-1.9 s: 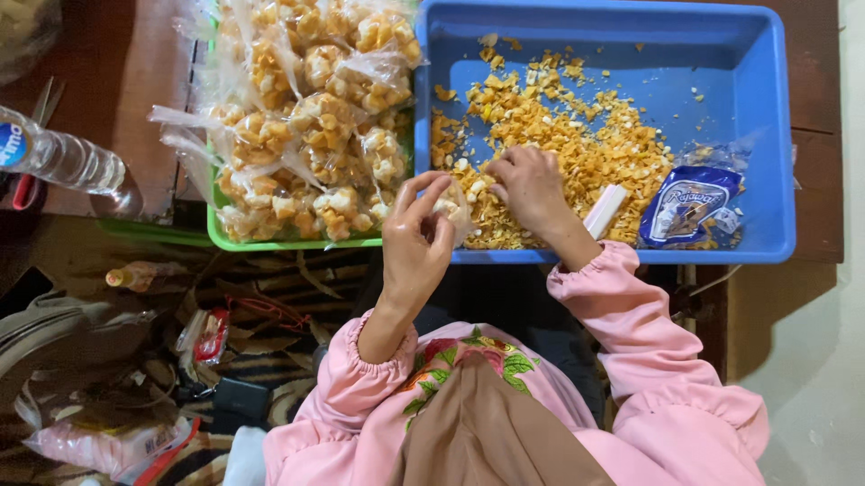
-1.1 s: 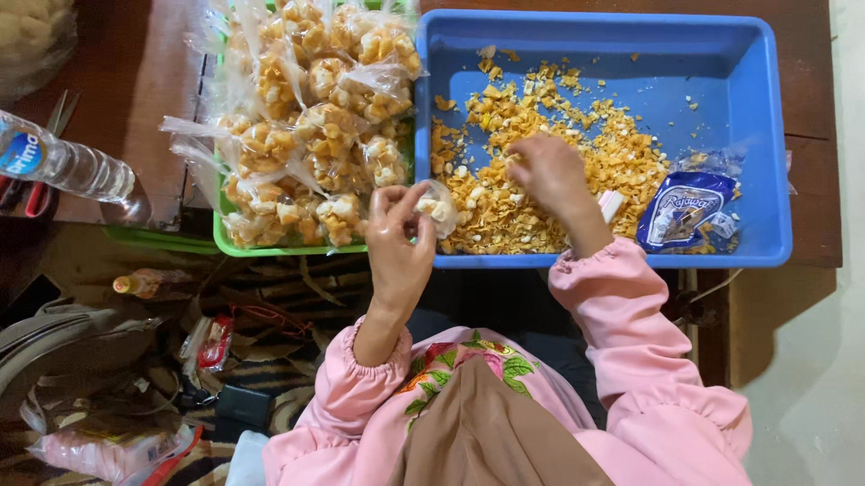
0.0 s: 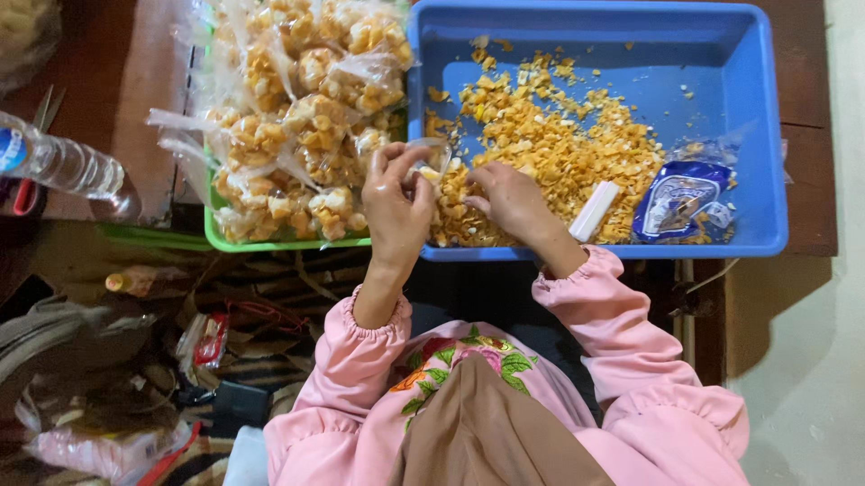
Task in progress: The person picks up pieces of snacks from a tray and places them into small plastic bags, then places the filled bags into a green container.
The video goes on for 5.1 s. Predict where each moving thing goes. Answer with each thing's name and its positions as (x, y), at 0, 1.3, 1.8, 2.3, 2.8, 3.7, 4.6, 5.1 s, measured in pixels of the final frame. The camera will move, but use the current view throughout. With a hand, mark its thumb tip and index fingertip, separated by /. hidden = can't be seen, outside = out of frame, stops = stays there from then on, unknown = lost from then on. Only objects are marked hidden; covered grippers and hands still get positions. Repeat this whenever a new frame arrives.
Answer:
small clear plastic snack bag: (427, 169) (489, 136) (450, 132) (432, 124) (445, 143) (483, 153) (408, 111) (442, 116)
left hand: (417, 175)/(426, 147) (472, 146)/(480, 107) (439, 138)/(440, 96) (413, 133)/(418, 91) (430, 148)/(434, 109) (491, 150)/(491, 111) (394, 119)/(386, 68) (438, 121)/(434, 72)
right hand: (468, 202)/(466, 185) (510, 122)/(511, 110) (543, 176)/(543, 170) (436, 215)/(428, 191) (475, 198)/(472, 187) (504, 149)/(488, 137) (451, 205)/(450, 189) (446, 103)/(447, 100)

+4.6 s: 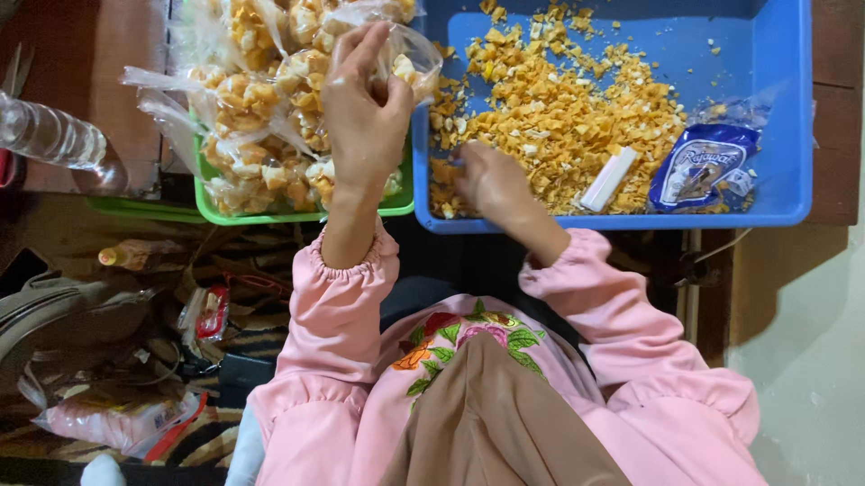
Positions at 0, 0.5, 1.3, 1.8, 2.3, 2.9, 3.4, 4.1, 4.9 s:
small clear plastic snack bag: (411, 70) (449, 75) (377, 64) (467, 77) (415, 50) (377, 58) (384, 64) (462, 60) (487, 67)
left hand: (395, 79)/(385, 20) (445, 81)/(441, 23) (368, 71)/(363, 21) (461, 92)/(461, 34) (413, 71)/outside (364, 68)/(360, 9) (369, 78)/(367, 19) (454, 78)/(461, 17) (474, 76)/(476, 20)
right hand: (456, 175)/(454, 158) (455, 60)/(455, 56) (434, 121)/(439, 118) (495, 70)/(505, 56) (509, 194)/(497, 158) (564, 166)/(554, 146) (488, 187)/(475, 183) (485, 107)/(478, 100) (504, 85)/(529, 59)

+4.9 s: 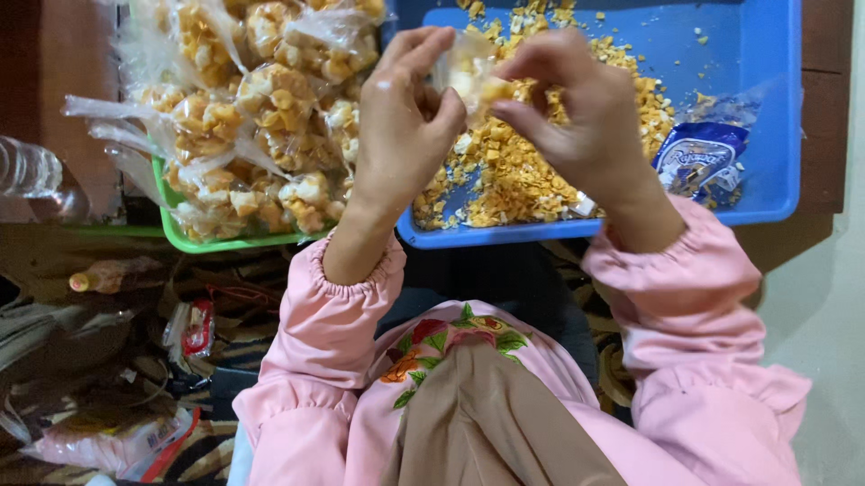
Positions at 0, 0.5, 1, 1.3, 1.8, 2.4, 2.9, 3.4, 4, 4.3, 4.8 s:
small clear plastic snack bag: (468, 78) (462, 115) (422, 51) (384, 36) (402, 55) (428, 56) (490, 78) (485, 170) (481, 269) (497, 216) (521, 280)
left hand: (454, 89)/(453, 28) (429, 58)/outside outside/(405, 1) outside outside/(388, 33) (389, 27)/outside (482, 23)/outside (512, 150)/(523, 131) (532, 217)/(530, 239) (511, 237)/(492, 238) (529, 278)/(525, 277)
right hand: (486, 99)/(512, 72) (453, 82)/(478, 76) outside (459, 193)/(436, 152) (521, 145)/(508, 129) (427, 194)/(436, 186) (523, 39)/(495, 14) (481, 111)/(503, 112) (502, 260)/(516, 192) (532, 255)/(546, 265) (506, 242)/(537, 270)

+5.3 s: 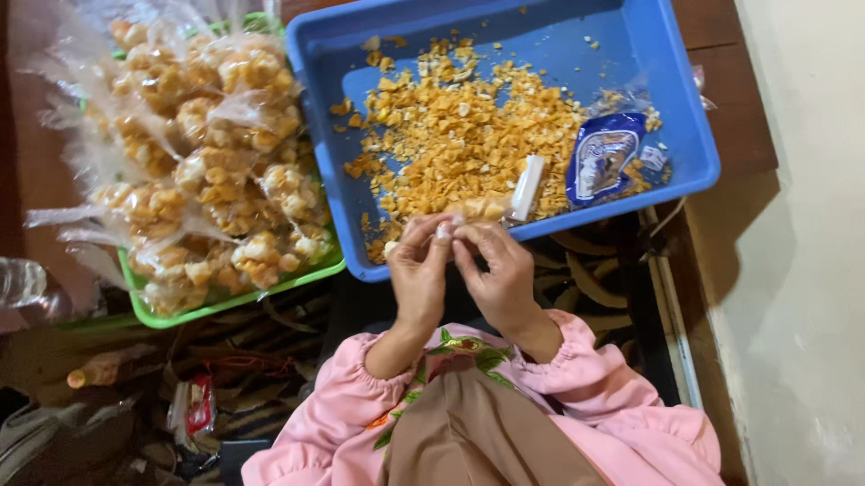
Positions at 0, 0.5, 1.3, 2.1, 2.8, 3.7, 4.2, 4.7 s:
small clear plastic snack bag: (473, 212) (429, 224) (399, 250) (295, 223) (287, 185) stops
left hand: (449, 226)/(454, 213) (429, 237)/(430, 235) (388, 267)/(393, 263) (253, 229)/(280, 224) (303, 230)/(292, 210) (406, 205)/(420, 249) (399, 209)/(415, 247) (391, 201)/(411, 228)
right hand: (453, 239)/(451, 231) (431, 238)/(434, 237) (400, 259)/(412, 282) (286, 213)/(294, 236) (400, 228)/(398, 244) (437, 188)/(443, 233) (453, 193)/(440, 224) (437, 194)/(419, 215)

